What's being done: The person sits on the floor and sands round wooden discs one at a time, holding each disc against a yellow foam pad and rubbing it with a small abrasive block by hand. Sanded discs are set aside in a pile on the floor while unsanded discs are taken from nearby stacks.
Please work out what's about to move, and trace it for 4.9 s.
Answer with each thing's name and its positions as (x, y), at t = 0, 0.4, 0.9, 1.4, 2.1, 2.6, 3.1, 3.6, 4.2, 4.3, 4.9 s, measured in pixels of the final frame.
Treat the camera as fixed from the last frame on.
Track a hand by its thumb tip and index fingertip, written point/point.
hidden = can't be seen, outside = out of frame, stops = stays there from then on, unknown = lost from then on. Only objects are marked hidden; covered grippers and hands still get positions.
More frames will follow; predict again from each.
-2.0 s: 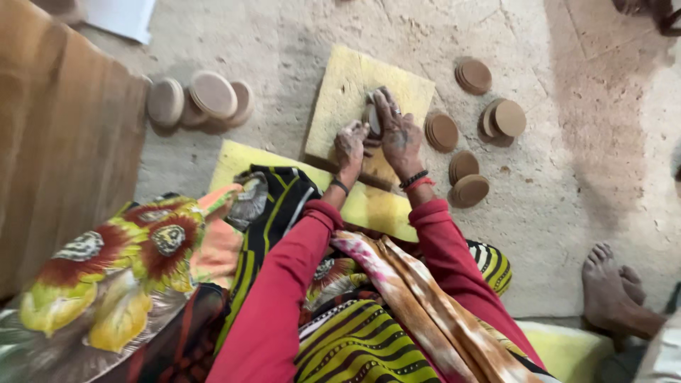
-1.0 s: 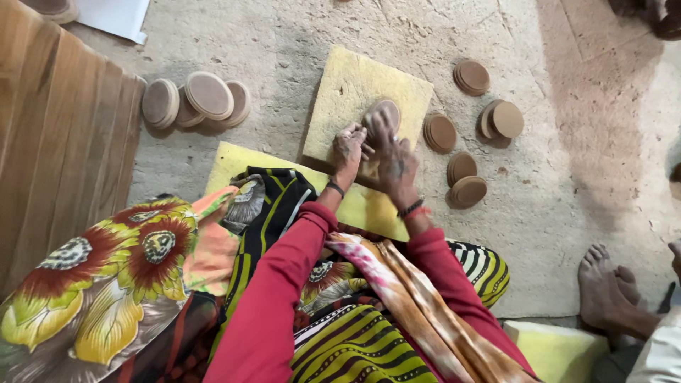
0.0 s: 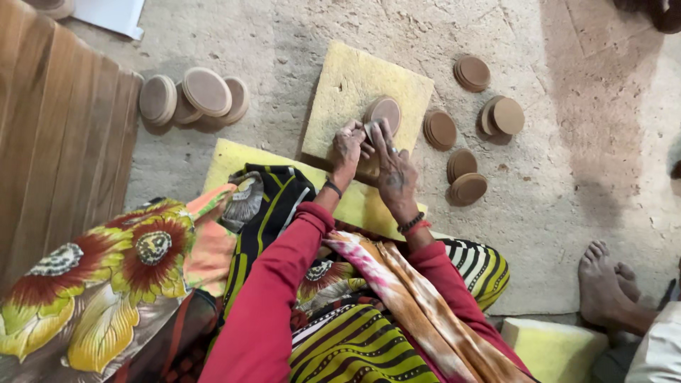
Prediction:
small grey abrasive block: (372, 130) (375, 102) (384, 96) (392, 96) (371, 106) (379, 109) (380, 96) (393, 100) (384, 112) (377, 131) (370, 114)
right hand: (390, 161)/(377, 127) (394, 130)/(373, 97) (394, 124)/(386, 89) (401, 117)/(397, 80) (389, 135)/(374, 99) (399, 132)/(384, 96) (398, 125)/(386, 88) (403, 123)/(397, 88) (400, 144)/(391, 103) (396, 162)/(383, 126) (379, 141)/(372, 108)

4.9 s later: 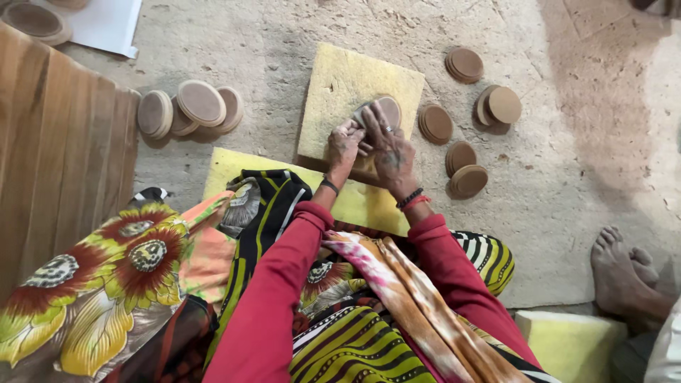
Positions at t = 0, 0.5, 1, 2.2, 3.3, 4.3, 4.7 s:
oval wooden disc with grooved rim: (381, 117) (381, 115) (362, 127) (365, 116) (370, 117) (383, 123) (379, 120)
small grey abrasive block: (365, 114) (435, 130) (406, 109) (370, 95) (377, 102) (393, 124) (385, 105)
left hand: (366, 127)/(367, 127) (358, 119)/(351, 113) (363, 128)/(356, 94) (360, 123)/(364, 121) (362, 129)/(364, 121) (368, 129)/(374, 125) (366, 125)/(369, 118)
right hand: (377, 140)/(367, 108) (420, 157)/(447, 125) (401, 122)/(412, 99) (377, 123)/(368, 91) (370, 145)/(379, 102) (390, 157)/(395, 126) (381, 136)/(389, 100)

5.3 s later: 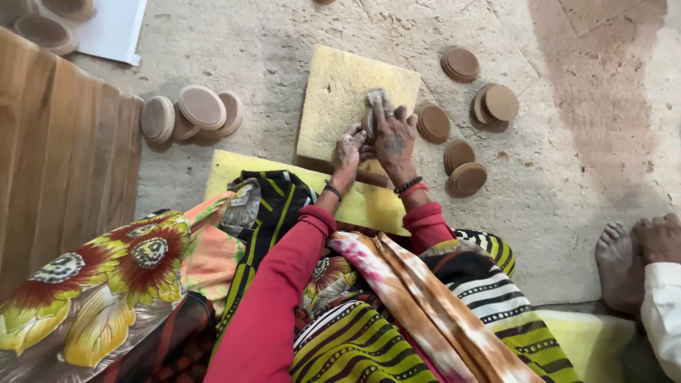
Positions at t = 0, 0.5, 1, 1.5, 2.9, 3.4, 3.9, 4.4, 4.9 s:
oval wooden disc with grooved rim: (378, 124) (382, 122) (385, 129) (384, 130) (386, 121) (376, 125) (365, 137) (362, 129) (361, 142)
small grey abrasive block: (377, 100) (376, 109) (389, 128) (386, 135) (400, 107) (403, 125) (391, 118) (381, 114) (382, 131)
left hand: (367, 128)/(371, 123) (373, 130)/(374, 120) (374, 137)/(374, 126) (371, 140)/(370, 130) (373, 128)/(371, 117) (373, 123)/(357, 96) (373, 134)/(373, 124) (361, 134)/(355, 117) (368, 141)/(376, 135)
right hand: (377, 128)/(378, 93) (382, 137)/(381, 107) (395, 159)/(399, 124) (395, 163)/(398, 126) (408, 130)/(406, 110) (400, 147)/(406, 114) (382, 141)/(394, 113) (383, 143)/(384, 103) (373, 153)/(376, 120)

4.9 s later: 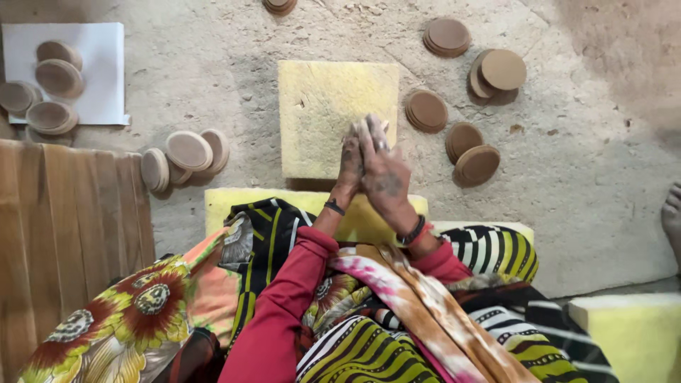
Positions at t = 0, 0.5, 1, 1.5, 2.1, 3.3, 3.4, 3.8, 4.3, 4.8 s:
small grey abrasive block: (373, 127) (371, 106) (373, 106) (373, 106) (368, 111) (368, 116) (369, 112) (350, 118) (357, 120) (364, 122)
left hand: (368, 136)/(377, 127) (370, 146)/(373, 125) (368, 143)/(358, 134) (366, 143)/(363, 125) (365, 143)/(364, 129) (364, 149)/(366, 133) (358, 148)/(364, 132) (360, 145)/(352, 140) (356, 153)/(353, 136) (360, 156)/(362, 137)
right hand: (370, 151)/(363, 117) (383, 124)/(368, 96) (380, 132)/(371, 92) (379, 135)/(371, 91) (379, 144)/(371, 106) (385, 138)/(371, 110) (387, 134)/(364, 101) (359, 142)/(353, 111) (369, 144)/(358, 112) (379, 139)/(362, 111)

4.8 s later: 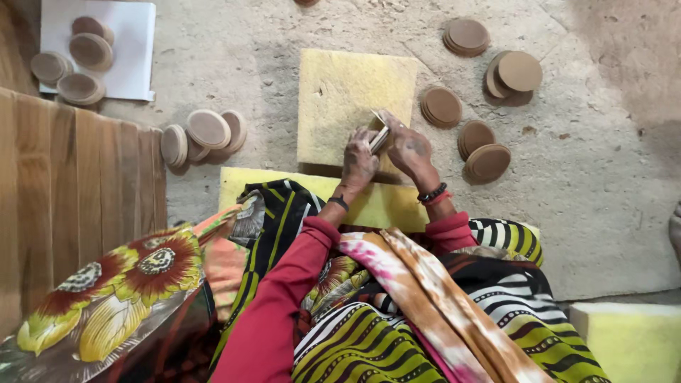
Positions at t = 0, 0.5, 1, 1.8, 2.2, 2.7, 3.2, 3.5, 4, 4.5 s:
oval wooden disc with grooved rim: (378, 139) (380, 139) (373, 138) (359, 136) (367, 132) (364, 135) (363, 132) stops
small grey abrasive block: (380, 118) (384, 118) (374, 119) (369, 118) (375, 111) (374, 116) (367, 111) (371, 103) (376, 106) (375, 108)
left hand: (373, 154)/(376, 134) (383, 146)/(381, 129) (371, 149)/(370, 127) (364, 146)/(365, 119) (372, 148)/(366, 121) (375, 152)/(360, 125) (370, 132)/(371, 123) (373, 136)/(363, 120) (374, 136)/(366, 122) (371, 139)/(372, 121)
right hand: (393, 136)/(379, 108) (398, 135)/(393, 112) (392, 138)/(384, 110) (387, 152)/(374, 114) (380, 138)/(374, 94) (384, 146)/(374, 103) (383, 143)/(374, 105) (381, 130)/(373, 92) stops

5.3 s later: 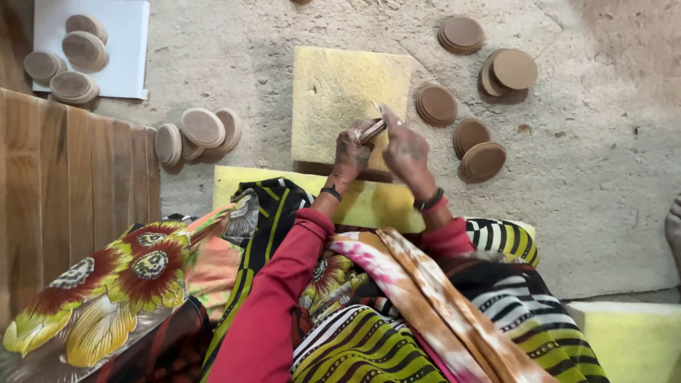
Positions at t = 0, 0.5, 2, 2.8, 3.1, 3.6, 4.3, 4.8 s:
oval wooden disc with grooved rim: (370, 131) (375, 130) (362, 134) (386, 122) (392, 121) (372, 133) (357, 144) (360, 135)
small grey abrasive block: (380, 111) (384, 112) (367, 114) (395, 101) (401, 101) (381, 111) (359, 123) (364, 108)
left hand: (369, 140)/(377, 123) (367, 138)/(376, 126) (373, 142)/(375, 128) (388, 132)/(390, 118) (382, 132)/(387, 114) (373, 138)/(377, 122) (362, 150)/(363, 141) (364, 145)/(363, 129)
right hand: (394, 136)/(385, 103) (398, 132)/(386, 101) (382, 145)/(372, 108) (405, 132)/(400, 97) (404, 128)/(402, 99) (392, 140)/(381, 105) (377, 151)/(370, 114) (379, 139)/(373, 104)

